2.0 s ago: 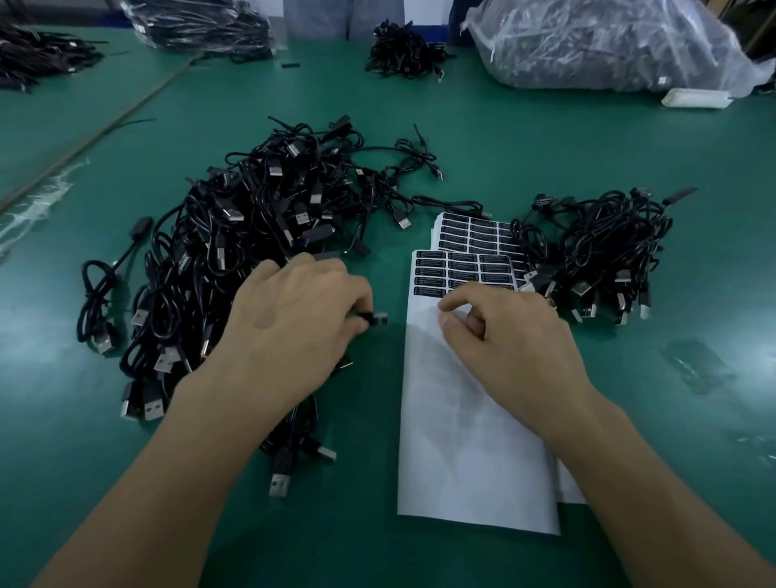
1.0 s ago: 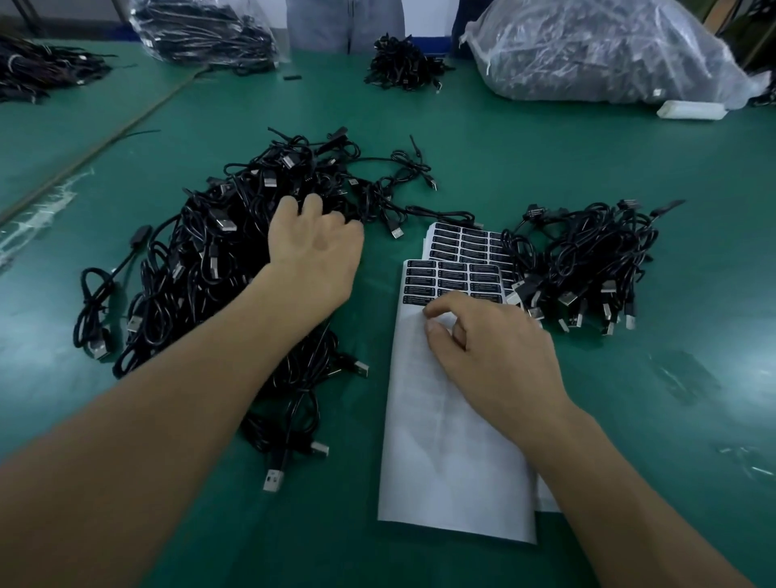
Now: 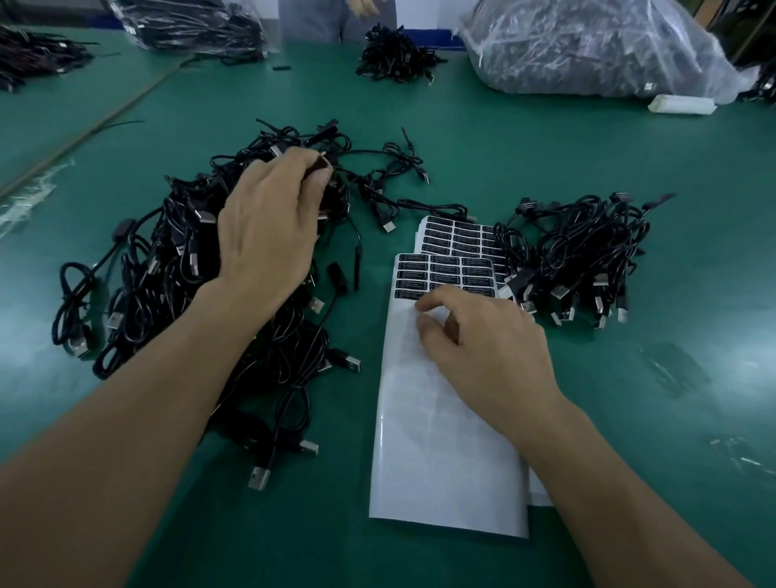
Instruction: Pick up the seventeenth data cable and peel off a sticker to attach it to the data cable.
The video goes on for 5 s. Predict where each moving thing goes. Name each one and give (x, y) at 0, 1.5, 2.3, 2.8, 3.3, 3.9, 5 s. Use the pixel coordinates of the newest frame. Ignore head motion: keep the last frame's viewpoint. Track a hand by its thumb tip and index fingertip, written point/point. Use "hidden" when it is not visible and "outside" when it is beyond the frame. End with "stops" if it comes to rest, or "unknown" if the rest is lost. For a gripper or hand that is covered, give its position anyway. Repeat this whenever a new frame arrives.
black coiled USB cable: (323, 170) (351, 258) (365, 264) (363, 261) (362, 267) (368, 266) (373, 266)
white backing sheet with black stickers: (443, 406) (419, 431) (486, 433) (478, 424) (439, 429) (396, 429) (407, 427)
left hand: (318, 163)/(314, 173) (400, 283)/(383, 308) (427, 329)/(401, 317) (428, 340)/(412, 304) (439, 322)/(435, 311) (431, 316)/(429, 320) (414, 295)/(419, 312)
right hand: (421, 314)/(416, 306) (425, 316)/(427, 303) (426, 345)/(482, 285) (458, 307)/(465, 260) (458, 306)/(463, 257) (433, 308)/(458, 235) (456, 309)/(474, 242)

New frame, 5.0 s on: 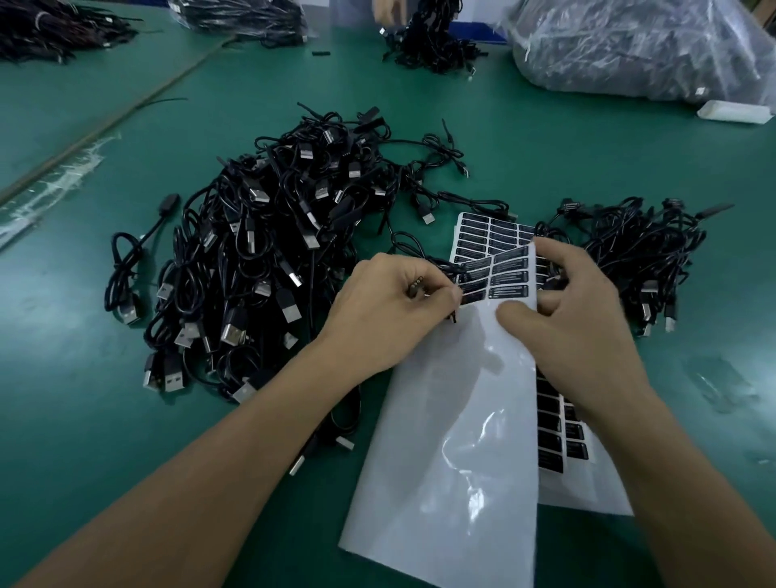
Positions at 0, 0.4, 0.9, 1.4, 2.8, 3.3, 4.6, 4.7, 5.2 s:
black coiled USB cable: (417, 257) (398, 269) (403, 274) (414, 249) (465, 279) stops
white backing sheet with black stickers: (461, 418) (491, 412) (485, 443) stops
small black label sticker: (456, 303) (463, 285) (474, 273) (487, 260) (492, 257) (475, 262) stops
left hand: (457, 288)/(461, 306) (444, 263)/(445, 286) (446, 273)/(445, 293) (424, 255)/(421, 245) (459, 301)/(449, 287) (453, 286)/(458, 283) (456, 290)/(461, 293) stops
right hand: (498, 306)/(523, 239) (494, 298)/(529, 239) (455, 297)/(461, 297) (484, 268)/(485, 275) (466, 282)/(491, 268) (476, 269)/(471, 270) stops

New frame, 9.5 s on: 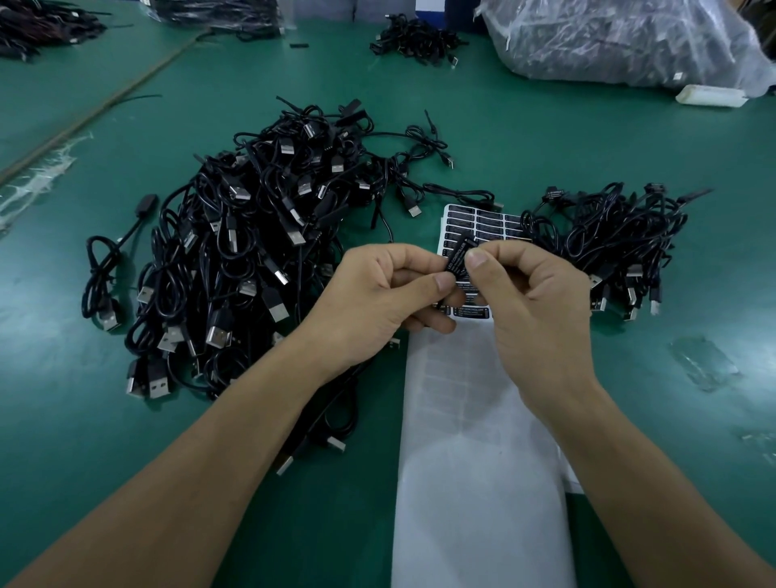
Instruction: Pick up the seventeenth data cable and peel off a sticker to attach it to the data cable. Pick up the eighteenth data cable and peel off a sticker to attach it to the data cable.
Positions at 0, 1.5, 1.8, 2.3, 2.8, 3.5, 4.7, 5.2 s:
black coiled USB cable: (452, 267) (454, 269) (453, 268) (453, 268) (449, 270) (452, 275) (547, 223) (608, 185)
white backing sheet with black stickers: (475, 436) (475, 436) (475, 436) (475, 436) (475, 436) (475, 436) (524, 441) (517, 419)
small black label sticker: (460, 255) (461, 256) (460, 255) (460, 255) (457, 255) (453, 272) (511, 223) hidden
left hand: (448, 280)/(452, 277) (447, 281)/(456, 279) (446, 279)/(452, 277) (447, 280)/(452, 278) (445, 282)/(449, 281) (449, 292)/(451, 293) (517, 363)/(461, 335) (477, 352)/(472, 291)
right hand: (473, 253)/(463, 261) (470, 254)/(459, 265) (471, 251)/(463, 262) (471, 252)/(459, 263) (461, 256)/(464, 262) (462, 247)/(461, 255) (520, 225)/(525, 206) (624, 178)/(612, 232)

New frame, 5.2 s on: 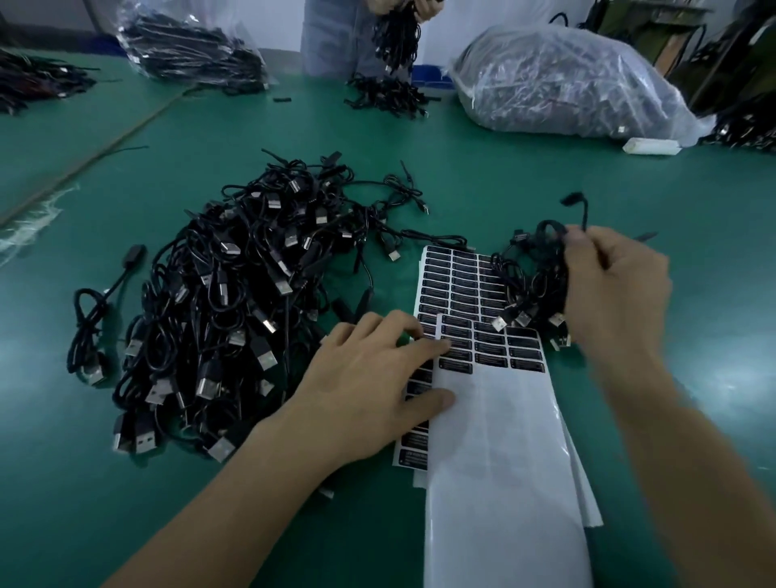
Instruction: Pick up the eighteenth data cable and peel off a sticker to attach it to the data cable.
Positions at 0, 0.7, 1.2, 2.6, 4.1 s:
white backing sheet with black stickers: (497, 455) (471, 456) (478, 462) (478, 462) (448, 481)
black coiled USB cable: hidden hidden hidden (405, 321) (388, 376)
left hand: (457, 391)/(450, 332) (430, 349)/(429, 322) (377, 267)/(398, 232) (421, 325)/(413, 299) (349, 267)/(344, 205)
right hand: (575, 230)/(569, 277) (444, 315)/(439, 325) (443, 329)/(435, 340) (454, 321)/(445, 333) (374, 386)/(377, 368)

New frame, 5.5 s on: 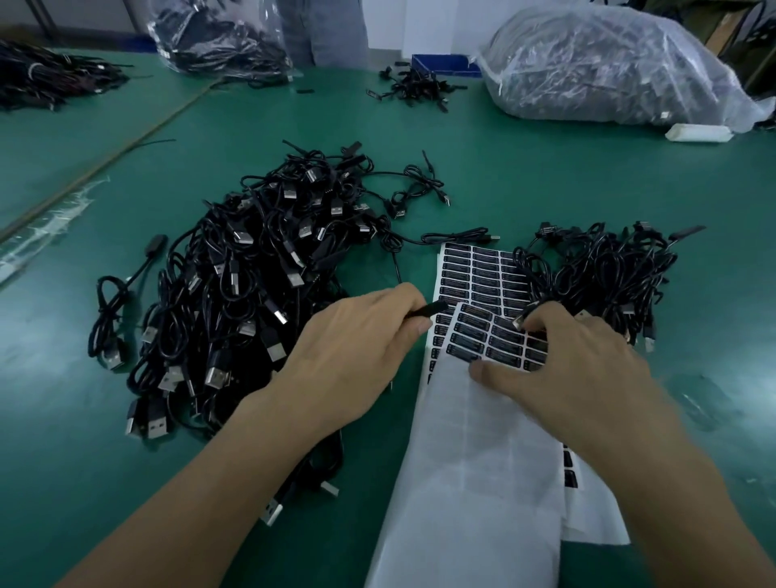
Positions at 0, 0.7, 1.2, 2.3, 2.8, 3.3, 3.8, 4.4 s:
white backing sheet with black stickers: (479, 455) (513, 464) (513, 453) (489, 451) (482, 444) (482, 444) (482, 444) (476, 446)
black coiled USB cable: (426, 310) (420, 301) (411, 285) (421, 310) stops
left hand: (425, 313)/(412, 327) (414, 310)/(420, 320) (408, 298)/(404, 312) (474, 349)/(419, 333) (459, 354)/(416, 336) (463, 352)/(419, 334) (468, 355)/(418, 334) (446, 350)/(416, 338)
right hand: (469, 363)/(520, 328) (475, 384)/(524, 293) (455, 359)/(497, 251) (449, 336)/(492, 256) (467, 327)/(508, 251) (460, 332)/(503, 257) (460, 332)/(491, 261) (460, 333)/(480, 283)

